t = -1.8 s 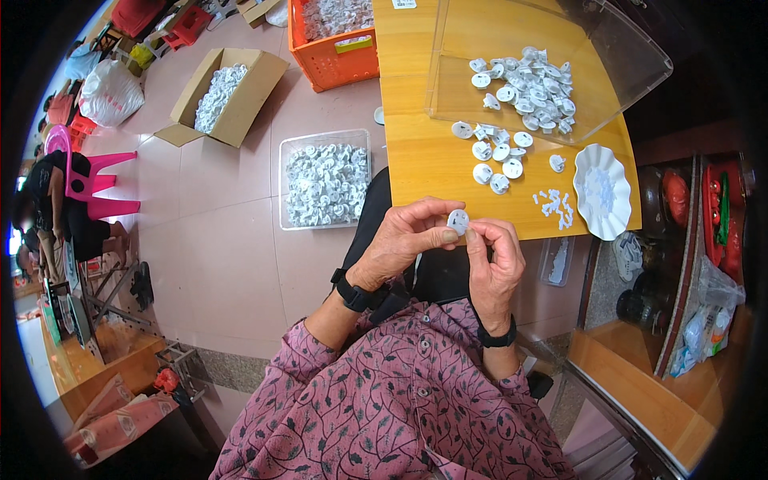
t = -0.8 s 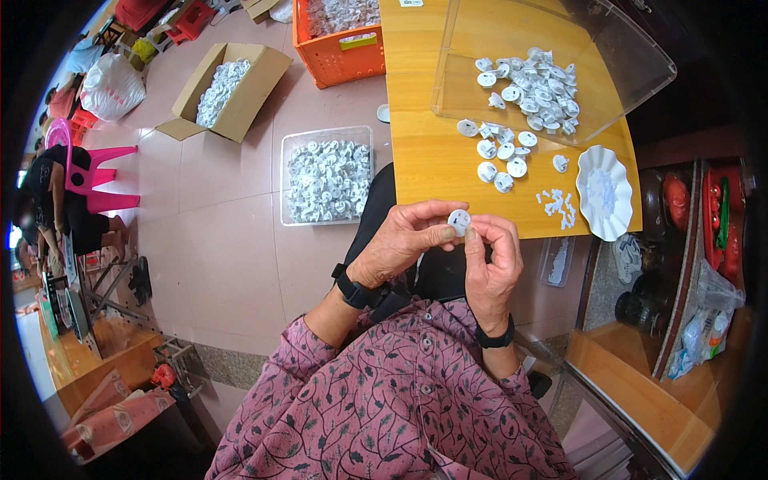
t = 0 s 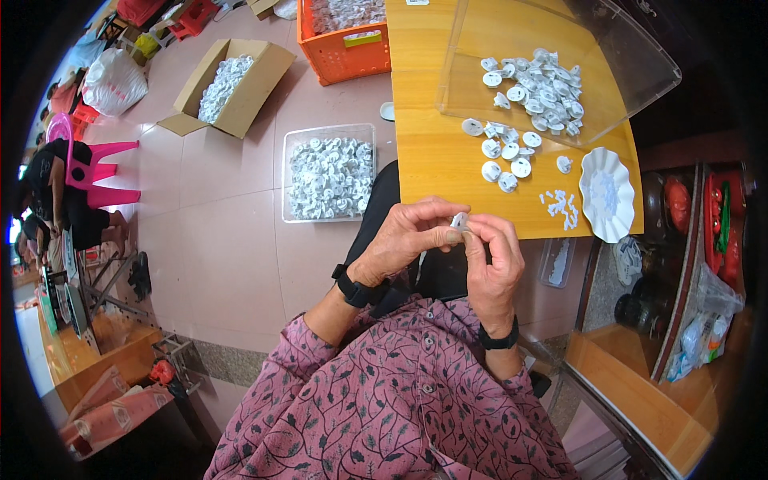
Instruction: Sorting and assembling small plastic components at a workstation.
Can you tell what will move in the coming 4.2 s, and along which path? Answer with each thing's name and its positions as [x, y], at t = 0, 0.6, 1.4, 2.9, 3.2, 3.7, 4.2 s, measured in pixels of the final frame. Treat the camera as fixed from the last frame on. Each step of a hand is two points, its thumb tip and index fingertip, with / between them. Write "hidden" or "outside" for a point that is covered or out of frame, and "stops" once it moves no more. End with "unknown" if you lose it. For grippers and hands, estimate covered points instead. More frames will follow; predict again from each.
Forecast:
round white plastic disc: [491, 172] [491, 172] [491, 172] [495, 174] [489, 180] [478, 193] [462, 215]
small white plastic pin: hidden hidden hidden hidden [514, 226] [499, 226] [479, 227]
left hand: [456, 238]/[464, 212] [455, 232]/[463, 211] [445, 221]/[457, 207] [488, 184]/[501, 161] [488, 186]/[489, 174] [470, 191]/[480, 182] [445, 207]/[463, 198]
right hand: [470, 231]/[475, 227] [471, 230]/[475, 227] [470, 229]/[469, 226] [517, 242]/[523, 222] [516, 241]/[518, 228] [517, 238]/[520, 234] [487, 233]/[504, 220]

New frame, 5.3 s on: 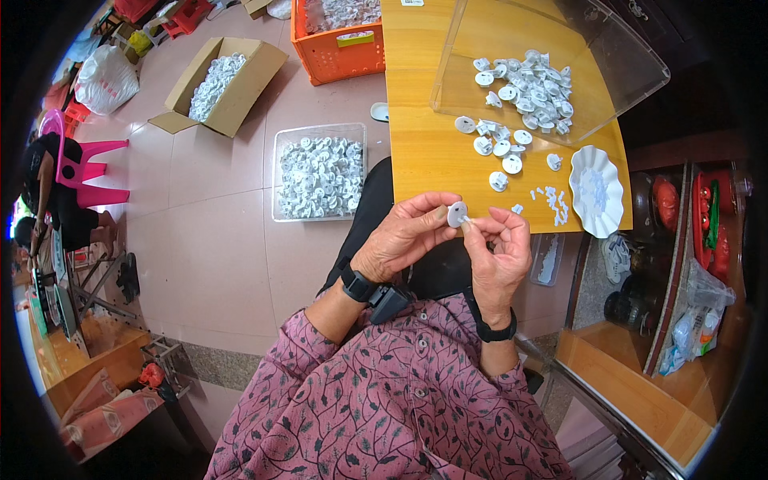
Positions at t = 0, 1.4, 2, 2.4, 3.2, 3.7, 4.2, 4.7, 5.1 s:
round white plastic disc: [457, 215] [438, 203] [434, 198] [431, 199] [428, 199] [427, 200] [416, 196] stops
small white plastic pin: [467, 220] [459, 219] [459, 219] [457, 222] [460, 231] [437, 246] hidden hidden hidden
small white plastic pin: hidden [477, 212] [480, 211] [480, 211] [480, 211] [480, 211] [480, 211] [478, 216] [471, 227]
left hand: [439, 209]/[453, 198] [426, 200]/[437, 188] [420, 198]/[432, 185] [418, 197]/[429, 185] [417, 197]/[430, 186] [416, 198]/[430, 188] [406, 194]/[417, 181] stops
right hand: [468, 225]/[491, 211] [484, 215]/[488, 206] [476, 231]/[476, 219] [469, 231]/[464, 215] [468, 238]/[465, 226] [469, 243]/[464, 231] [475, 250]/[475, 243] [464, 243]/[478, 218] [474, 238]/[472, 229]

